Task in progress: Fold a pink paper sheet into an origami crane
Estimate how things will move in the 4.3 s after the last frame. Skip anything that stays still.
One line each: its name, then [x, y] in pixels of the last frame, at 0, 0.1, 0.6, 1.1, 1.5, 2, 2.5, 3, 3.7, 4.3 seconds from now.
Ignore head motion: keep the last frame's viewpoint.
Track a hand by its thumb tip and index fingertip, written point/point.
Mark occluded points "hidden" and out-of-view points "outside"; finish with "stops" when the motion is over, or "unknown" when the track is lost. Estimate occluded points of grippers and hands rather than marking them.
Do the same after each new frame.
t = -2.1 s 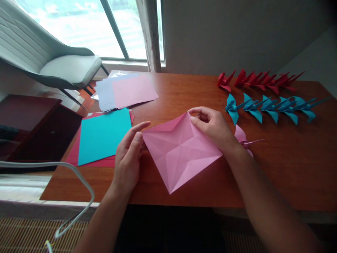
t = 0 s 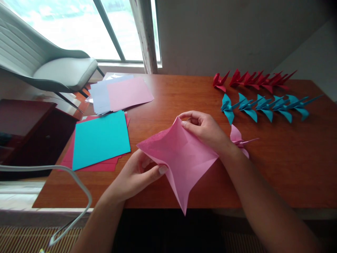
creased pink origami paper: [179, 156] [179, 156] [181, 155] [181, 156] [178, 153] [169, 143] [170, 144] [170, 144] [167, 135] [154, 127]
left hand: [170, 164]/[170, 153] [169, 163]/[169, 153] [171, 170]/[170, 147] [172, 170]/[172, 151] [168, 164]/[167, 157] [170, 160]/[168, 143] [169, 161]/[167, 132] [169, 158]/[166, 134] [163, 150]/[159, 138] [150, 141]/[143, 132]
right hand: [180, 124]/[177, 120] [180, 124]/[177, 120] [181, 124]/[178, 120] [181, 123]/[179, 120] [183, 121]/[180, 117] [174, 137]/[177, 109] [173, 141]/[176, 109] [178, 134]/[177, 111] [180, 121]/[182, 109] [184, 118]/[182, 111]

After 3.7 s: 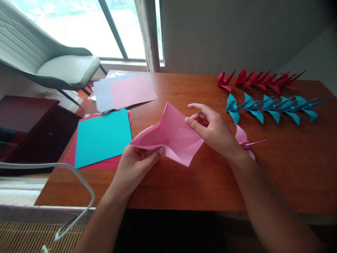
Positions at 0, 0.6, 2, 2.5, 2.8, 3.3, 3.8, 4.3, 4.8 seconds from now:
creased pink origami paper: [171, 135] [158, 126] [175, 136] [174, 135] [174, 134] [174, 136] [175, 135] [174, 135] [167, 130]
left hand: [167, 150]/[162, 137] [154, 141]/[147, 131] [166, 151]/[160, 126] [168, 154]/[161, 127] [168, 152]/[161, 126] [168, 152]/[162, 128] [160, 149]/[156, 137] [164, 147]/[160, 130] [154, 143]/[152, 137]
right hand: [185, 120]/[187, 108] [189, 118]/[186, 111] [186, 121]/[184, 113] [183, 122]/[180, 116] stops

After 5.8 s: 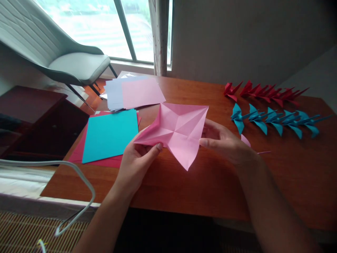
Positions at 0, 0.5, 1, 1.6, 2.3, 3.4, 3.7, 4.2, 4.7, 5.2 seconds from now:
left hand: [165, 145]/[161, 138] [169, 150]/[160, 127] [166, 145]/[159, 126] [167, 148]/[160, 125] [165, 143]/[155, 124] [167, 147]/[158, 124] [169, 149]/[159, 123] [204, 187]/[190, 144] [205, 169]/[186, 137] [205, 165]/[188, 138]
right hand: [198, 143]/[185, 120] [193, 141]/[184, 125] [195, 134]/[188, 129] [183, 141]/[185, 132] [194, 138]/[189, 131] [190, 139]/[184, 129] [190, 138]/[184, 126] [191, 137]/[185, 125] [191, 138]/[185, 126] [191, 139]/[186, 130]

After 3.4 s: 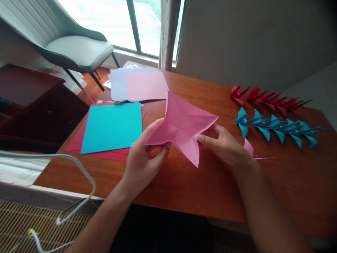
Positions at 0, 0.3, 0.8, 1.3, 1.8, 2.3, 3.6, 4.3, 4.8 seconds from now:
left hand: [173, 144]/[166, 120] [176, 147]/[166, 119] [212, 188]/[198, 144] [213, 170]/[191, 136] [213, 166]/[194, 137] [215, 167]/[200, 140] [180, 143]/[167, 120] [179, 144]/[170, 121] [178, 146]/[170, 122]
right hand: [197, 138]/[191, 128] [197, 137]/[191, 125] [199, 136]/[193, 123] [198, 138]/[193, 125] [199, 138]/[194, 129] [199, 138]/[193, 129] [195, 138]/[187, 124] [191, 139]/[190, 126] [191, 140]/[193, 114]

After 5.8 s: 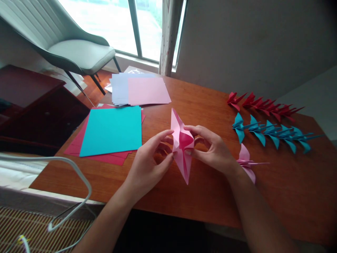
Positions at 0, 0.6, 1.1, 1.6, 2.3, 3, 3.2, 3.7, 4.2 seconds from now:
left hand: [176, 154]/[175, 134] [177, 152]/[173, 141] [178, 150]/[174, 134] [184, 162]/[175, 128] [179, 157]/[173, 129] [180, 154]/[171, 130] [180, 155]/[172, 130] [182, 159]/[177, 132] [182, 160]/[178, 133]
right hand: [187, 150]/[183, 129] [186, 156]/[183, 133] [187, 154]/[183, 131] [190, 154]/[185, 132] [191, 151]/[190, 129] [197, 138]/[199, 126] [196, 141]/[198, 129] [196, 143]/[197, 131] [195, 144]/[195, 132]

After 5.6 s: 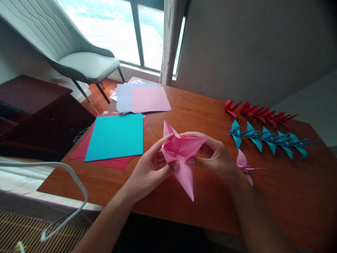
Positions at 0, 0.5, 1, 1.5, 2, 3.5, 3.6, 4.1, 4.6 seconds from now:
left hand: [181, 163]/[175, 136] [181, 166]/[178, 137] [181, 166]/[177, 137] [174, 157]/[170, 138] [170, 154]/[169, 141] [176, 162]/[175, 138] [176, 162]/[176, 139] [176, 160]/[176, 142] [175, 158]/[175, 149]
right hand: [187, 164]/[184, 137] [188, 162]/[184, 140] [186, 157]/[185, 144] [187, 150]/[188, 139] [187, 149]/[187, 140] [188, 151]/[187, 143] [189, 152]/[187, 144] [187, 154]/[184, 146] [182, 157]/[181, 151]

